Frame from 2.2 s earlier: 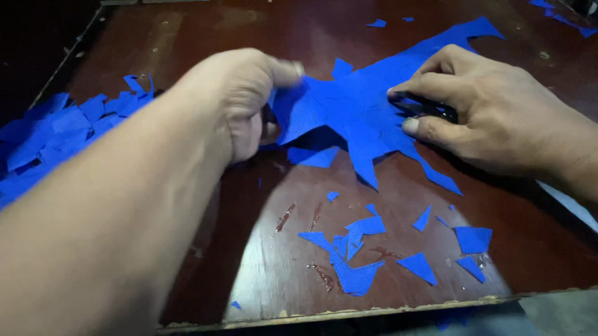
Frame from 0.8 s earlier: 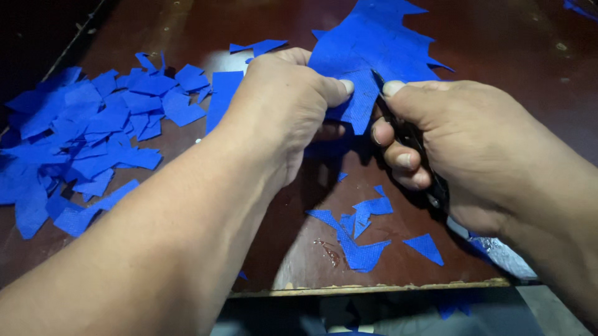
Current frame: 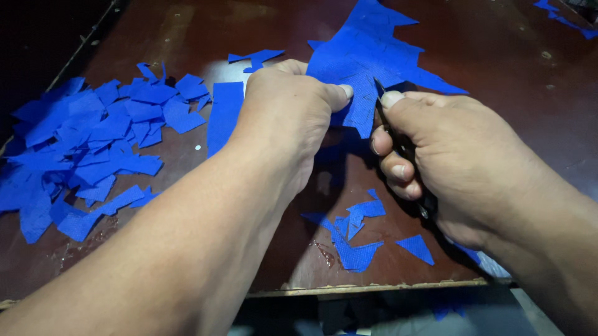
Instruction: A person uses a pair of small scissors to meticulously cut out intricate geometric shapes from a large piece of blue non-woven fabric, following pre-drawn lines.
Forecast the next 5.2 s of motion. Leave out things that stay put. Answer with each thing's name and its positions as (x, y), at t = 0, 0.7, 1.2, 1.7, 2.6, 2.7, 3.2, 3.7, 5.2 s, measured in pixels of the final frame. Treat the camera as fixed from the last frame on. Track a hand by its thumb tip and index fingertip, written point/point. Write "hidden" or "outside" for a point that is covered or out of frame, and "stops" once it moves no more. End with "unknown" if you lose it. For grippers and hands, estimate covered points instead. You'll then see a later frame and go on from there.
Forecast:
black thread snips: (404, 145) (401, 146) (400, 144) (398, 143) (397, 144) (397, 144) (398, 147) (449, 38) (383, 143)
large blue fabric sheet: (369, 58) (367, 60) (370, 61) (370, 61) (368, 66) (368, 66) (369, 66) (370, 77) (380, 84)
left hand: (352, 90)/(335, 85) (355, 91)/(337, 84) (355, 94)/(344, 84) (357, 97)/(341, 89) (356, 106)/(343, 98) (357, 107)/(342, 97) (356, 103)/(338, 97) (337, 114)/(336, 95) (319, 80)/(299, 67)
right hand: (385, 109)/(387, 135) (384, 100)/(386, 139) (383, 102)/(386, 137) (381, 97)/(387, 133) (378, 97)/(385, 140) (375, 100)/(388, 139) (376, 103)/(387, 145) outside/(392, 8) (363, 97)/(341, 136)

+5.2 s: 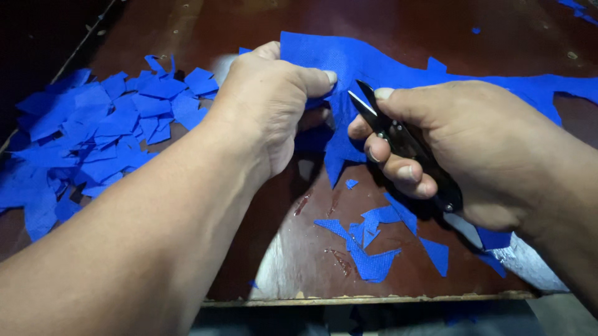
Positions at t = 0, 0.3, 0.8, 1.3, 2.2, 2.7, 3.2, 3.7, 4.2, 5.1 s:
black thread snips: (404, 145) (398, 144) (390, 140) (390, 141) (387, 139) (384, 137) (382, 134) (389, 132) stops
large blue fabric sheet: (402, 82) (395, 80) (389, 80) (389, 79) (391, 75) (384, 74) (387, 70) (373, 70) (371, 70) (370, 67)
left hand: (336, 77)/(316, 62) (332, 68)/(320, 55) (330, 74)/(312, 63) (332, 76)/(316, 67) (333, 89)/(313, 84) (338, 97)/(322, 87) (346, 101)/(327, 91) (327, 67)/(323, 65) (335, 75)/(315, 78) (330, 68)/(316, 71)
right hand: (384, 95)/(358, 136) (377, 96)/(352, 136) (369, 93)/(343, 132) (364, 98)/(343, 133) (358, 92)/(344, 125) (353, 89)/(358, 125) (353, 86)/(359, 114) (363, 88)/(353, 113) (361, 81)/(357, 113) (368, 89)/(350, 119)

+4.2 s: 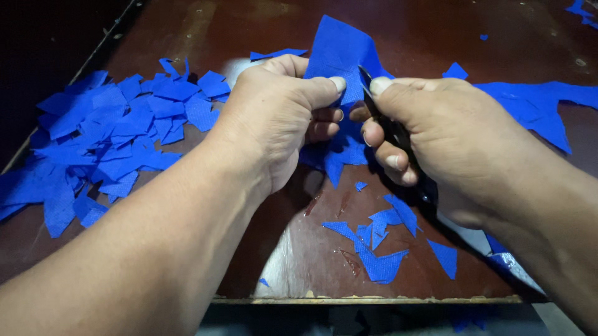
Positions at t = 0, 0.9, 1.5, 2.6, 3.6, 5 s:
black thread snips: (397, 135) (397, 132) (436, 85) (424, 118) (395, 122) (394, 119)
large blue fabric sheet: (381, 75) (380, 71) (383, 156) stops
small blue fabric piece: hidden hidden (340, 59) (359, 50) stops
left hand: (346, 79)/(326, 82) (341, 72)/(327, 76) (334, 94)/(318, 87) (356, 64)/(335, 64) (355, 62)/(337, 69) (363, 72)/(341, 71)
right hand: (371, 85)/(368, 117) (379, 94)/(361, 122) (413, 34)/(387, 71) (402, 77)/(379, 103) (377, 84)/(359, 105) (378, 84)/(382, 106)

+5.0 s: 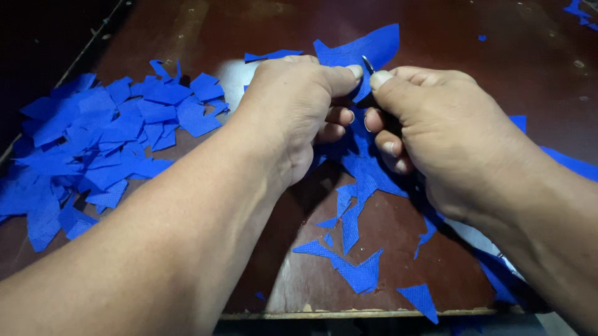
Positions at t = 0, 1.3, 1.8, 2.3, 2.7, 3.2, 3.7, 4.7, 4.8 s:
black thread snips: (392, 124) (412, 116) (406, 123) (404, 124) (405, 125) (406, 125) (407, 125) (427, 118) (424, 111)
small blue fabric piece: (357, 56) (342, 67) (350, 63) (362, 62) (365, 63) (367, 69) (372, 74) (375, 89) (384, 106)
left hand: (360, 75)/(337, 74) (345, 72)/(344, 76) (349, 81)/(333, 82) (368, 71)/(354, 87) (370, 77)/(354, 91) (365, 65)/(358, 80) (373, 69)/(359, 87) (366, 103)/(371, 94) (369, 112)/(380, 104)
right hand: (376, 87)/(380, 111) (387, 72)/(372, 96) (384, 83)/(367, 107) (385, 81)/(375, 107) (386, 84)/(378, 108) (386, 84)/(391, 120) (388, 78)/(393, 106) (418, 44)/(398, 80) (385, 79)/(401, 86)

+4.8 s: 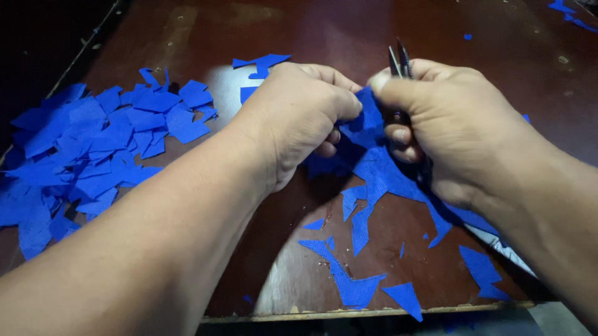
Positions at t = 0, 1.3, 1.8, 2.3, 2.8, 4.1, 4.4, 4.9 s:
black thread snips: (406, 112) (393, 119) (407, 113) (419, 109) (408, 118) (389, 126) stops
small blue fabric piece: (367, 107) (363, 80) (360, 85) (364, 71) (334, 65) (334, 58) stops
left hand: (353, 114)/(364, 106) (362, 73)/(353, 84) (353, 82)/(352, 85) (368, 89)/(345, 94) (344, 73)/(325, 76) (350, 66)/(324, 81) (349, 67)/(323, 84) (354, 67)/(326, 86)
right hand: (368, 82)/(383, 88) (377, 76)/(376, 103) (396, 54)/(380, 84) (379, 83)/(393, 78) (402, 48)/(368, 87) (353, 84)/(364, 110) (359, 91)/(370, 113) (358, 83)/(370, 112)

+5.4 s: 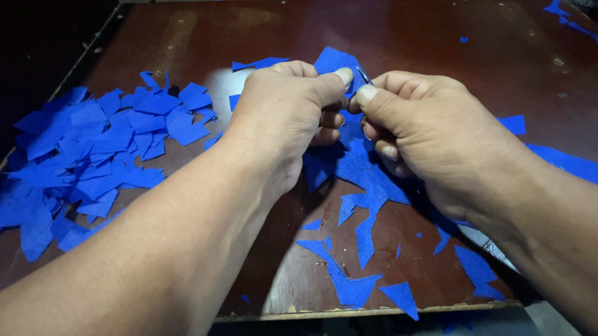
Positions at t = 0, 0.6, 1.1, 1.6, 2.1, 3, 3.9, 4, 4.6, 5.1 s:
black thread snips: (385, 129) (398, 131) (392, 134) (389, 135) (389, 136) (390, 140) (397, 135) (400, 132) (394, 134) (393, 130)
small blue fabric piece: (337, 66) (325, 68) (335, 71) (337, 71) (344, 70) (345, 71) (336, 74) (338, 77) (344, 80) (344, 81)
left hand: (352, 70)/(320, 88) (331, 88)/(304, 85) (338, 76)/(335, 77) (330, 64)/(324, 76) (337, 65)/(327, 78) (339, 67)/(331, 80) (335, 77)/(322, 76) (334, 80)/(322, 69) (340, 87)/(328, 77) (345, 79)/(336, 80)
right hand: (355, 87)/(367, 112) (371, 84)/(348, 103) (370, 100)/(335, 122) (364, 95)/(342, 124) (365, 95)/(346, 126) (360, 103)/(352, 125) (372, 90)/(352, 118) (377, 82)/(358, 109) (374, 96)/(350, 116) (371, 87)/(351, 116)

